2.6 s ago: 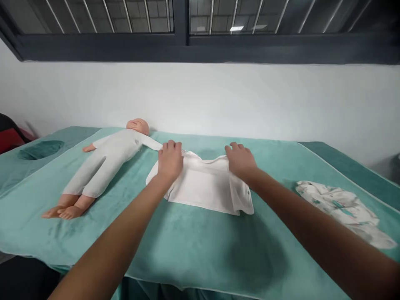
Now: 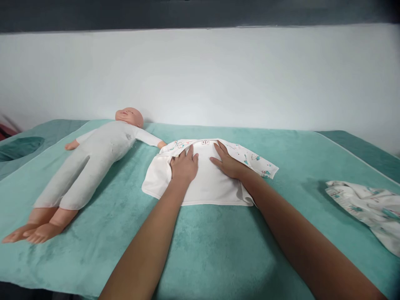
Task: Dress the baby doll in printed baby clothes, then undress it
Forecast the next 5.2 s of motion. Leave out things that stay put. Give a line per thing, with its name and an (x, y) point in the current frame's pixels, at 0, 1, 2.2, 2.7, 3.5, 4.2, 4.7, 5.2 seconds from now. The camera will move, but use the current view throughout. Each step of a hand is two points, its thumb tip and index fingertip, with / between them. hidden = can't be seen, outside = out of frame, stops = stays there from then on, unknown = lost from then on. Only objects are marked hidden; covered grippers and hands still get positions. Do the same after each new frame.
left hand: (197, 154)/(192, 145) (196, 155)/(191, 148) (197, 167)/(190, 156) (198, 177)/(193, 164) (198, 183)/(194, 169) (198, 191)/(195, 175) (147, 172)/(151, 164) (168, 173)/(166, 170)
right hand: (211, 158)/(214, 143) (210, 157)/(213, 145) (209, 164)/(215, 151) (205, 177)/(210, 161) (203, 184)/(207, 166) (202, 189)/(207, 170) (190, 185)/(195, 170) (177, 165)/(178, 156)

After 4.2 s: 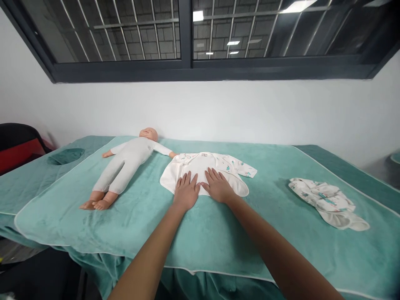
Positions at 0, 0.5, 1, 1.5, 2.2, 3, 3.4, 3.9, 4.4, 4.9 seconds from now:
left hand: (199, 184)/(196, 175) (165, 169)/(167, 165) (178, 172)/(176, 171) (179, 175)/(177, 168) (156, 159)/(155, 156) (170, 171)/(172, 166) (167, 171)/(169, 168) (170, 171)/(172, 169) stops
right hand: (202, 183)/(205, 172) (193, 180)/(197, 171) (183, 168)/(184, 162) (186, 168)/(185, 162) (186, 167)/(188, 160) (185, 174)/(189, 164) (211, 169)/(214, 164) (252, 171)/(258, 172) (261, 158)/(262, 158) (260, 156)/(261, 154)

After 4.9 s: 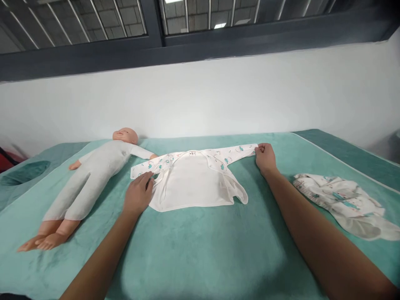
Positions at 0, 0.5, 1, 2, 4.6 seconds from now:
white printed baby shirt: (193, 179) (193, 179) (192, 179) (183, 179) (174, 182)
baby doll: (100, 167) (100, 167) (100, 167) hidden (203, 166)
left hand: (152, 180)/(154, 174) (152, 180)/(154, 174) (153, 179)/(155, 173) (152, 168)/(155, 169) (192, 166)/(194, 164)
right hand: (256, 149)/(257, 147) (220, 160)/(216, 154) (236, 158)/(239, 153) (196, 189)/(193, 177) (196, 139)/(200, 138)

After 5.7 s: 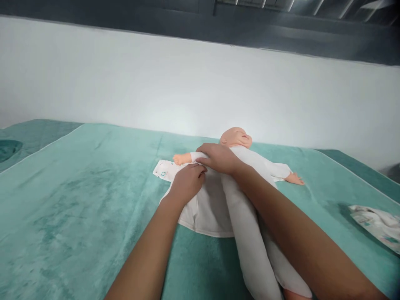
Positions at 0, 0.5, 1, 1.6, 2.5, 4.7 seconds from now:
white printed baby shirt: (209, 204) (208, 202) (210, 202) (227, 201) (231, 201) (245, 198)
baby doll: (247, 179) (247, 179) (246, 179) (246, 182) (245, 179) (236, 190)
left hand: (202, 174)/(208, 174) (185, 169)/(187, 166) (211, 160)/(207, 163) (209, 159)/(209, 161) (214, 163)/(212, 160) (265, 163)/(265, 159)
right hand: (199, 158)/(198, 157) (200, 169)/(199, 163) (204, 165)/(207, 164) (266, 163)/(270, 179) (264, 157)/(251, 163) unknown

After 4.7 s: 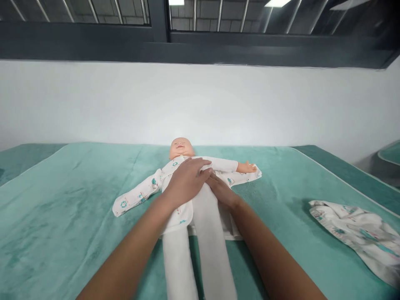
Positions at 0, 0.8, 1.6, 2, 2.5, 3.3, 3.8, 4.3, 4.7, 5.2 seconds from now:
white printed baby shirt: (181, 204) (214, 206) (216, 198) (214, 194) (213, 188) (194, 193) (191, 188) (193, 198) (191, 197) (189, 200)
baby doll: (191, 196) (189, 196) (182, 197) (178, 197) (183, 202) (193, 211) stops
left hand: (212, 169)/(216, 164) (215, 163)/(218, 162) (203, 159)/(209, 158) (203, 166)/(208, 165) unknown

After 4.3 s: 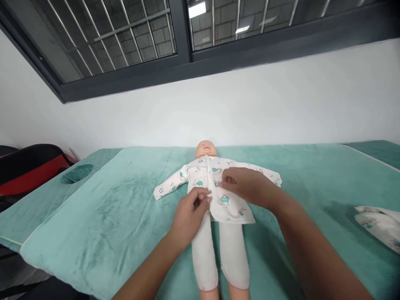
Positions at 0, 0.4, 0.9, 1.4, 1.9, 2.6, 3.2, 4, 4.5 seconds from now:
left hand: (208, 197)/(210, 197) (192, 195)/(190, 202) (189, 205)/(183, 222) (162, 196)/(159, 188) (153, 186)/(156, 177) (149, 184)/(149, 179) stops
right hand: (223, 184)/(235, 189) (215, 170)/(213, 161) (214, 169)/(210, 160) (220, 166)/(216, 159) (220, 167)/(217, 159) (268, 171)/(270, 165) (273, 166)/(273, 164) (272, 163)/(271, 159) (276, 178)/(277, 172)

